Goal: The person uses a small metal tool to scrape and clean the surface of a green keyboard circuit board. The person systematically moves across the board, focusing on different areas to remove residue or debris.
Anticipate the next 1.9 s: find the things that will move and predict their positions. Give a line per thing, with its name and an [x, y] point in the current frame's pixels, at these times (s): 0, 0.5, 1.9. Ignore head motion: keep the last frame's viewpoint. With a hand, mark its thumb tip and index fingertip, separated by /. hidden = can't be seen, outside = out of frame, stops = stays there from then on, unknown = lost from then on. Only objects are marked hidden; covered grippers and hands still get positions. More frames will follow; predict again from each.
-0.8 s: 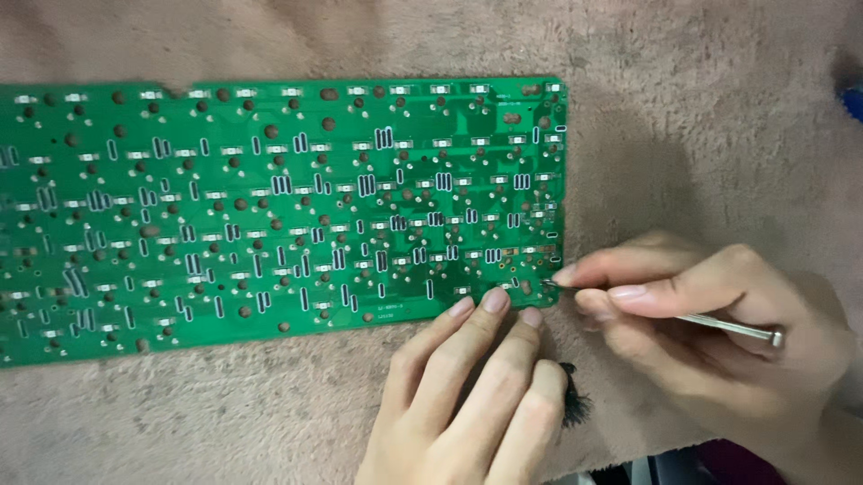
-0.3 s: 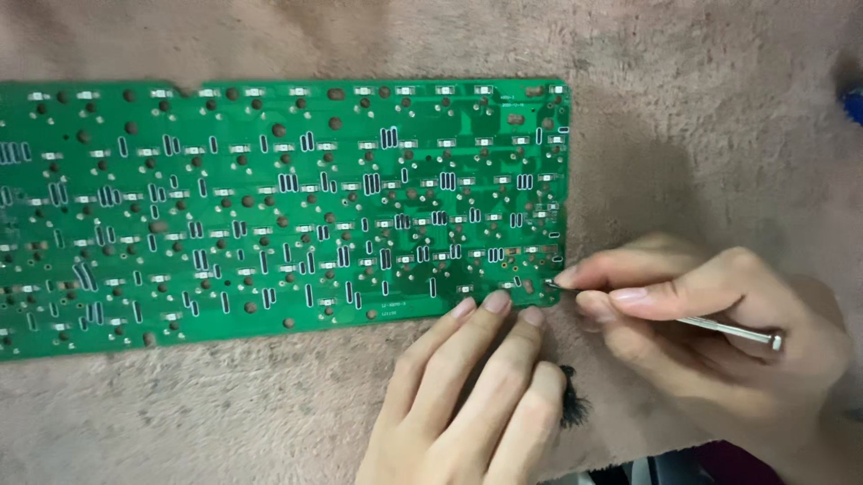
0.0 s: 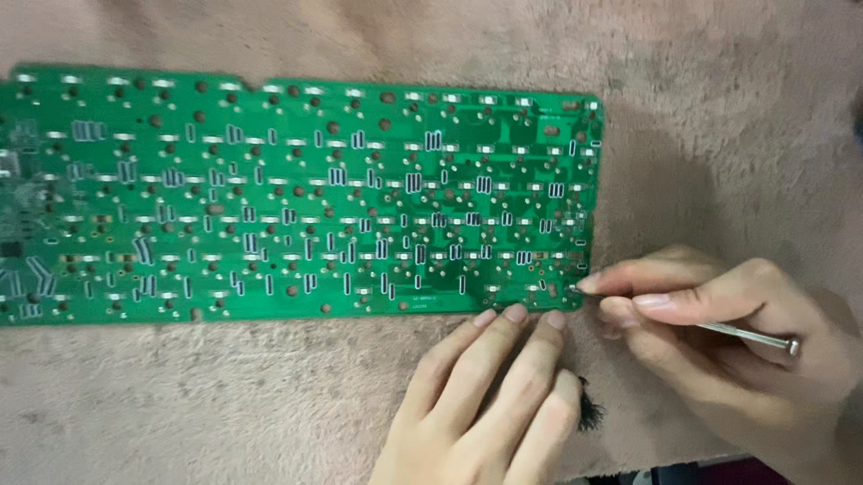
small metal screwdriver: [704, 325] [672, 319] [679, 320]
right hand: [623, 326]/[648, 312] [597, 327]/[623, 306] [602, 322]/[630, 307]

